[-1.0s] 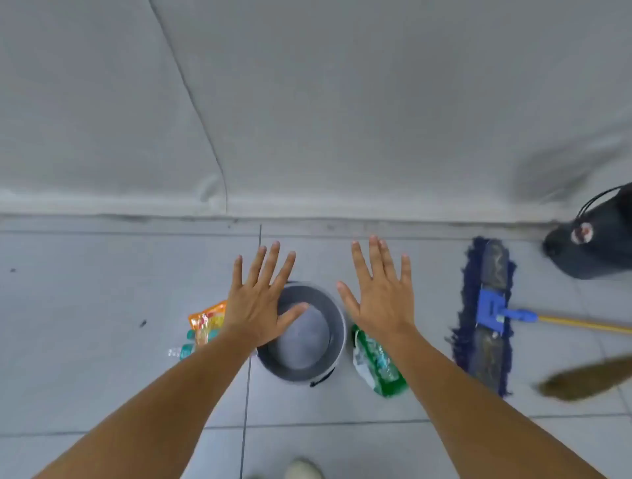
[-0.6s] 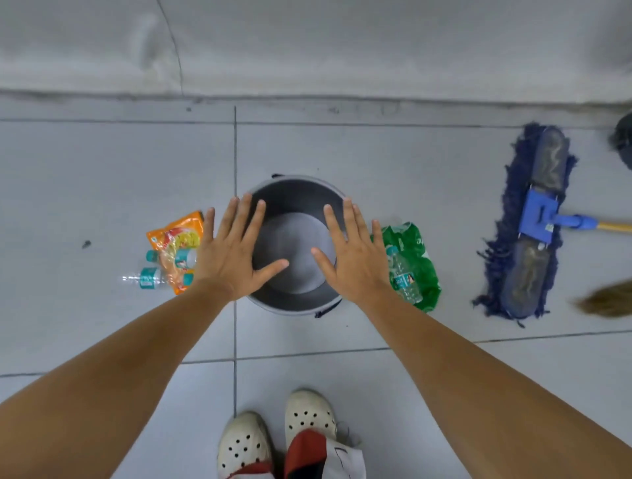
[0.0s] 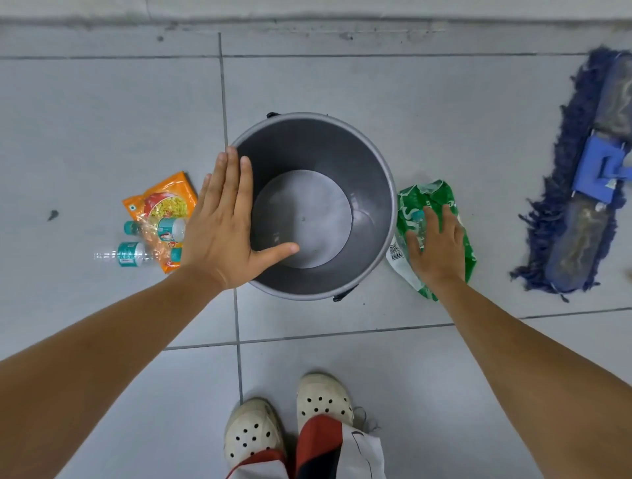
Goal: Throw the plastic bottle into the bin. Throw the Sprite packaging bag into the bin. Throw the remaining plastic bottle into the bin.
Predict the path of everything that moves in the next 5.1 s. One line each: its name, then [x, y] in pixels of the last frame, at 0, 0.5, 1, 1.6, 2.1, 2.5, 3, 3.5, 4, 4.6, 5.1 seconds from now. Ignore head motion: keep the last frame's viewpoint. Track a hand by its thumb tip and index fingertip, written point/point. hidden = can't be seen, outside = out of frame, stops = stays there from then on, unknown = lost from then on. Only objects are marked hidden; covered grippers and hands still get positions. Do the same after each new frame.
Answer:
clear plastic bottle with teal cap: [421, 227] [416, 263] [430, 222] [300, 215] [300, 215] [300, 215] hidden hidden hidden hidden hidden
green Sprite packaging bag: [433, 237] [433, 237] [433, 237] [416, 263] [415, 268] [483, 229] [310, 200] [295, 203] stops
clear plastic bottle with teal cap: [163, 229] [163, 229] [163, 229] [163, 229] [163, 229] [163, 229] [163, 229] [163, 229] [163, 229] [171, 209] [211, 172]
left hand: [295, 236]/[243, 158] [297, 238]/[247, 157] [297, 239]/[248, 157] [297, 242]/[247, 159] [298, 241]/[249, 158] [297, 242]/[249, 158] [296, 249]/[238, 159] [296, 243]/[241, 159] [189, 241]/[154, 231] [195, 240]/[189, 220] [236, 217]/[229, 196]
right hand: [413, 230]/[431, 206] [396, 266]/[436, 250] [435, 193]/[442, 206] [385, 274]/[411, 218] [393, 275]/[399, 237] [459, 242]/[487, 205] [299, 222]/[290, 169] [313, 215]/[344, 157] [311, 208]/[349, 151] [319, 199]/[349, 151] [335, 190]/[349, 152]

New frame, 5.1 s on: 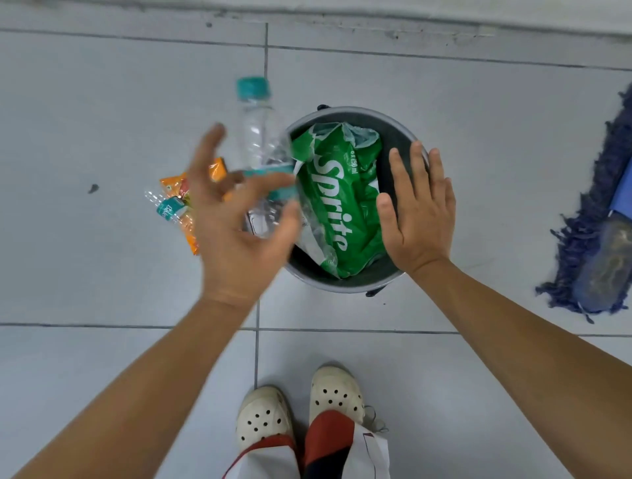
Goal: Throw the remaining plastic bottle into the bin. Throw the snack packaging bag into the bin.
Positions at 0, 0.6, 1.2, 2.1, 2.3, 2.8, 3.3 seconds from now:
clear plastic bottle with teal cap: [266, 158] [322, 230] stops
clear plastic bottle with teal cap: [173, 209] [175, 213] [165, 187] [289, 202] stops
orange snack bag: [193, 198] [193, 198] [193, 198] [193, 198] [207, 205] [210, 211] [178, 136]
left hand: [289, 203]/[286, 182] [202, 201]/[186, 191] [193, 211]/[189, 196] [235, 220]/[202, 195] [236, 227]/[201, 189] [227, 230]/[214, 207] [200, 143]/[169, 100]

